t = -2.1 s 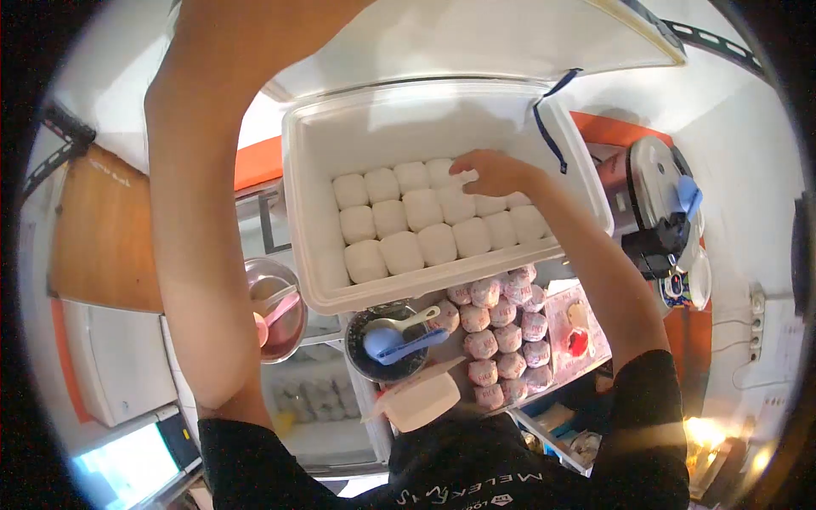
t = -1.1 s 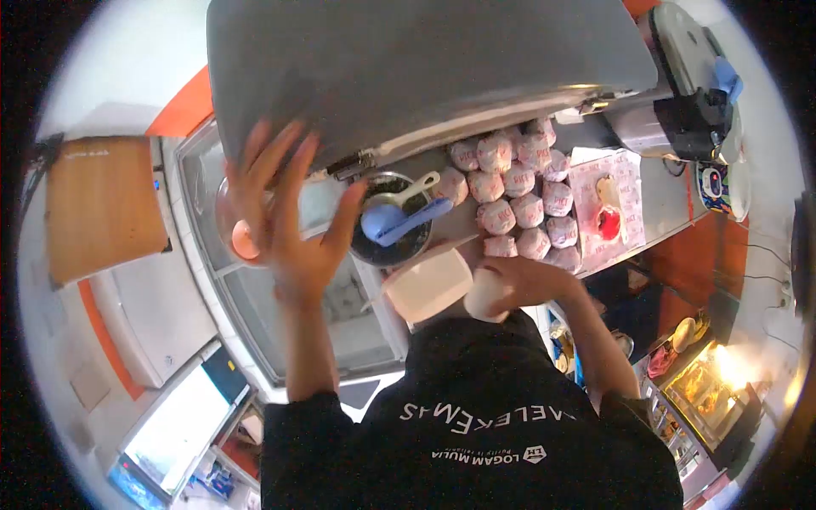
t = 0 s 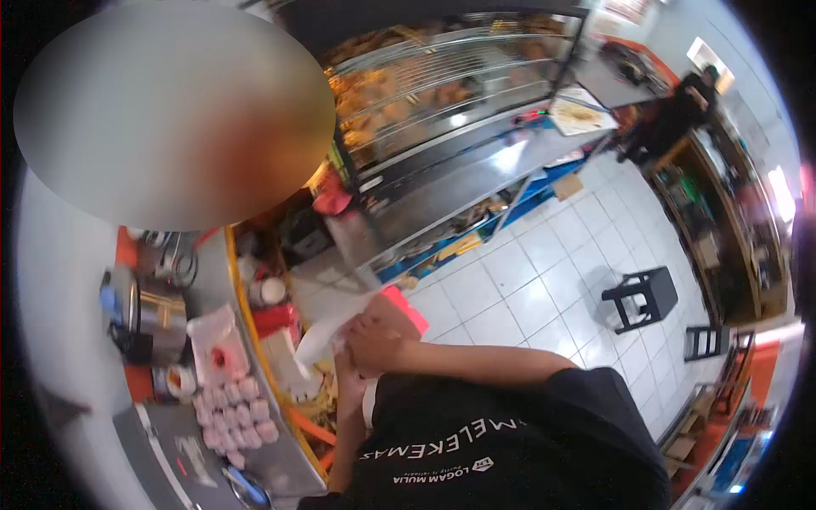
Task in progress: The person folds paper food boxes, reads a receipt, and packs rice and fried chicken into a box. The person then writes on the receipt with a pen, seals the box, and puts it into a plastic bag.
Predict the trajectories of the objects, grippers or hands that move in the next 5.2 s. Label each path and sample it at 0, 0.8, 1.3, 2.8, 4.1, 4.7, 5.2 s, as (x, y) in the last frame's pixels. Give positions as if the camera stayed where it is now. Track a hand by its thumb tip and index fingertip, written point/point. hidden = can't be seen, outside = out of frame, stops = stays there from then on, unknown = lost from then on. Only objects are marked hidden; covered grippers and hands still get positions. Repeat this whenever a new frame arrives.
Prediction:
white wrapped rice ball: hidden (488, 190) (523, 151) stops
red and white paper food box: (372, 325) (497, 177) (532, 144) stops
left hand: (340, 343)/(349, 329) (488, 179)/(471, 171) (509, 169)/(498, 170) (599, 191)/(594, 194) (638, 299)/(636, 299) (522, 160)/(521, 154) (525, 147)/(523, 146)
right hand: (359, 357)/(354, 345) (580, 214)/(581, 209) (571, 105)/(566, 105) (632, 212)/(633, 216) (669, 255)/(666, 257) (618, 255)/(616, 254) (612, 235)/(609, 234)

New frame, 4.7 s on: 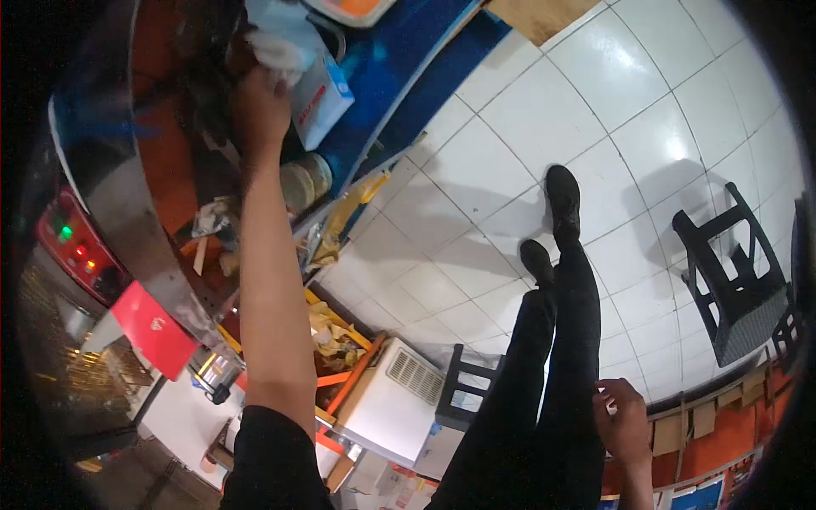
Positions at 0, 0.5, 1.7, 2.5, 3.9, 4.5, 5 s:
clear plastic glove: (273, 54) (235, 72) (212, 135) (277, 338) hidden hidden hidden
left hand: (279, 80)/(268, 64) (209, 114)/(207, 111) (221, 183)/(209, 179) (263, 341)/(289, 345) unknown
right hand: (601, 400)/(601, 388) (611, 363)/(608, 350) (297, 117)/(282, 97) (348, 385)/(306, 303) unknown

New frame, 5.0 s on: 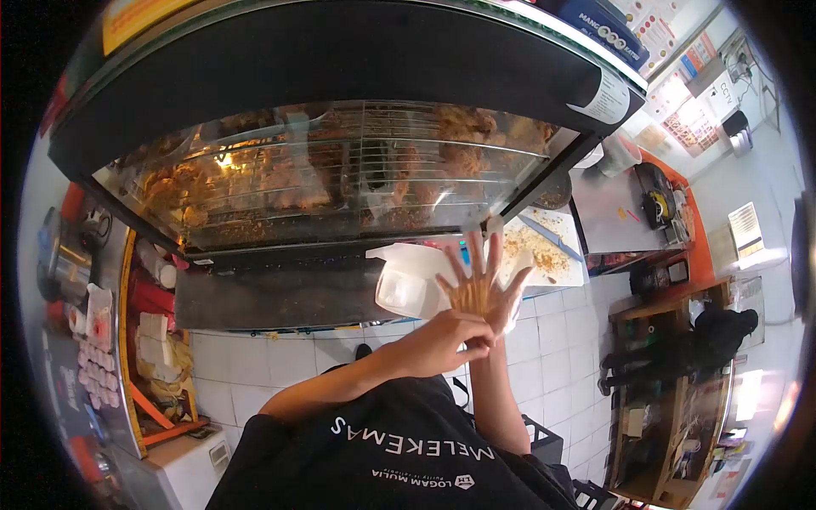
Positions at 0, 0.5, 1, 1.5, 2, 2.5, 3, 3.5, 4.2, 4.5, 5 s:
clear plastic glove: (482, 287) (513, 292) (491, 237) (439, 182) (455, 210) (451, 304) (449, 316) (504, 325) (553, 287) (576, 301) (521, 255)
sliding glass door: (446, 168) (445, 170) (361, 170) (269, 180) (269, 180) (269, 180) (250, 178) (364, 176) (476, 174) stops
left hand: (486, 354)/(489, 345) (501, 209)/(523, 193) (418, 234)/(436, 196) (326, 352)/(323, 325) (263, 206)/(224, 218) (236, 193)/(207, 220) (340, 195)/(291, 161) (447, 186)/(432, 143) (547, 296)/(565, 259) (571, 283)/(586, 259) (501, 272)/(500, 245)
right hand: (536, 273)/(494, 234) (535, 261)/(522, 249) (475, 215)/(473, 210) (426, 176)/(429, 170) (440, 187)/(453, 177) (426, 291)/(435, 281) (428, 303)/(431, 289) (502, 293)/(489, 289) (532, 271)/(548, 256) (567, 299)/(570, 281) (534, 265)/(531, 265)

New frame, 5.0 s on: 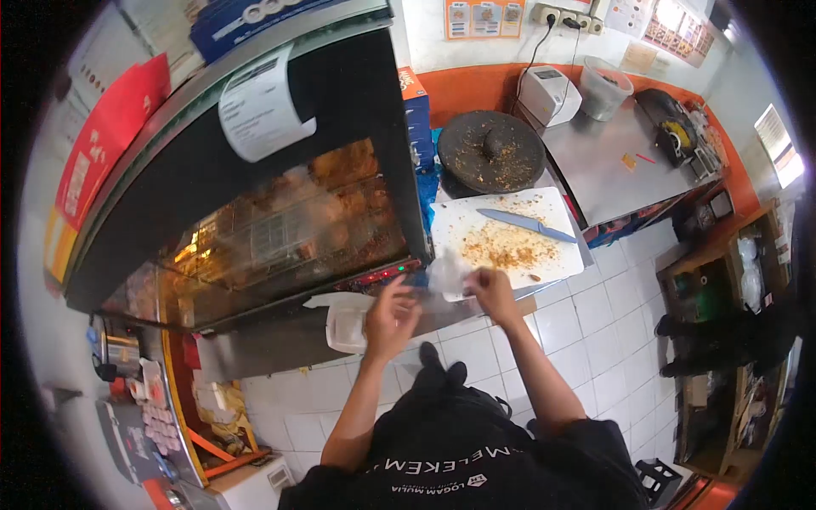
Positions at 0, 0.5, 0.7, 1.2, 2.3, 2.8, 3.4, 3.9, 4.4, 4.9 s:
white wrapped rice ball: (347, 329) (346, 329) (348, 330) (360, 334) (590, 223) (601, 159) stops
red and white paper food box: (353, 323) (361, 330) (363, 329) (372, 328) (604, 206) (612, 149) (615, 144) stops
clear plastic glove: (450, 274) hidden hidden hidden (417, 207) stops
fried chicken piece: (375, 327) (376, 327) (377, 328) (387, 327) (609, 213) (612, 155) (616, 149) stops
white paper receipt: (263, 105) (263, 105) (263, 105) (263, 105) (652, 209) (623, 182) stops
orange sauce packet: (629, 162) (629, 162) (629, 162) (629, 162) (629, 162) (629, 162) (637, 143) (603, 144) stops
red pen: (645, 158) (645, 158) (645, 158) (645, 158) (645, 158) (645, 158) (645, 158) (645, 158) (641, 157) (643, 179)
left hand: (411, 308)/(400, 279) (333, 342)/(322, 331) (334, 329)/(325, 323) (340, 321)/(340, 322) (587, 203)/(574, 208) (596, 147)/(589, 149) (603, 152)/(593, 151) (609, 152)/(603, 153) (631, 171)/(626, 166) (634, 177)/(624, 166)
right hand: (469, 283)/(467, 283) (413, 187)/(409, 210) (415, 203)/(416, 202) (438, 130)/(443, 114) (659, 216)/(660, 196) (632, 175)/(631, 171) (647, 132)/(646, 130) (617, 83)/(614, 82) (648, 148)/(645, 143) (642, 168)/(641, 166)

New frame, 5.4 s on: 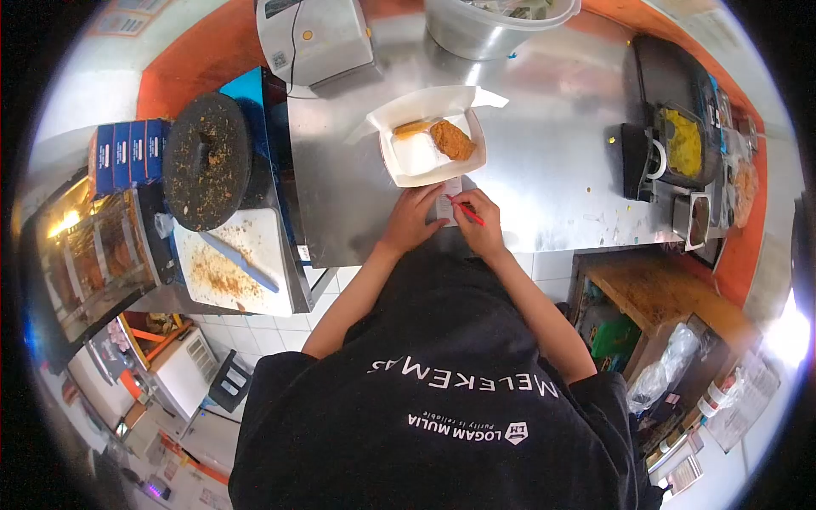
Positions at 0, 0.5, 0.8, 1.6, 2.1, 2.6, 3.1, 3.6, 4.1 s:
red and white paper food box: (431, 140) (431, 140) (431, 140) (435, 146) (437, 157) (440, 157) (439, 156) (449, 147) (448, 147)
white paper receipt: (449, 200) (449, 201) (463, 208) stops
red pen: (465, 210) (470, 216) (490, 182) (511, 150) stops
left hand: (445, 221)/(443, 186) (446, 224)/(444, 186) (435, 216)/(440, 189) (422, 188)/(398, 140) (422, 216)/(390, 156) (412, 192)/(409, 160) (418, 193)/(423, 165) (436, 180)/(442, 141) (438, 179)/(445, 142)
right hand: (454, 208)/(454, 201) (459, 214)/(460, 209) (498, 195)/(502, 163) (457, 169)/(467, 129) (462, 202)/(476, 142) (475, 196)/(470, 153) (468, 180)/(465, 151) (649, 188)/(658, 186) (651, 188)/(639, 191)

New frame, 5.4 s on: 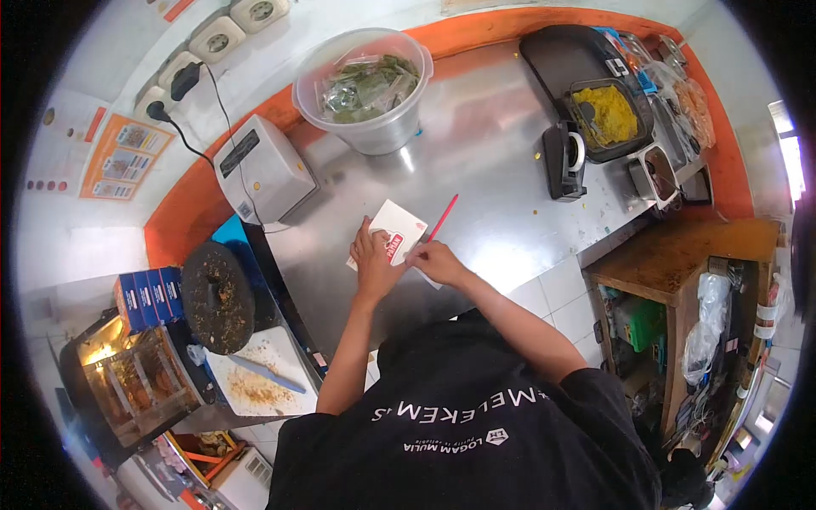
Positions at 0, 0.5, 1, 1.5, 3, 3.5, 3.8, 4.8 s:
red and white paper food box: (393, 235) (393, 236) (389, 236) (376, 235) (401, 234) stops
white paper receipt: (430, 275) (430, 275) (434, 279) (384, 242) (390, 239) stops
left hand: (404, 260)/(387, 236) (402, 264)/(387, 235) (404, 254)/(384, 234) (388, 244)/(372, 229) (397, 247)/(388, 227) (397, 249)/(389, 227) (397, 247)/(389, 226) (396, 255)/(384, 229)
right hand: (410, 258)/(412, 261) (407, 263)/(410, 258) (437, 271)/(432, 263) (400, 237)/(392, 223) (437, 235)/(439, 234) (429, 225)/(443, 217) (575, 178)/(579, 183) (555, 222)/(559, 221)

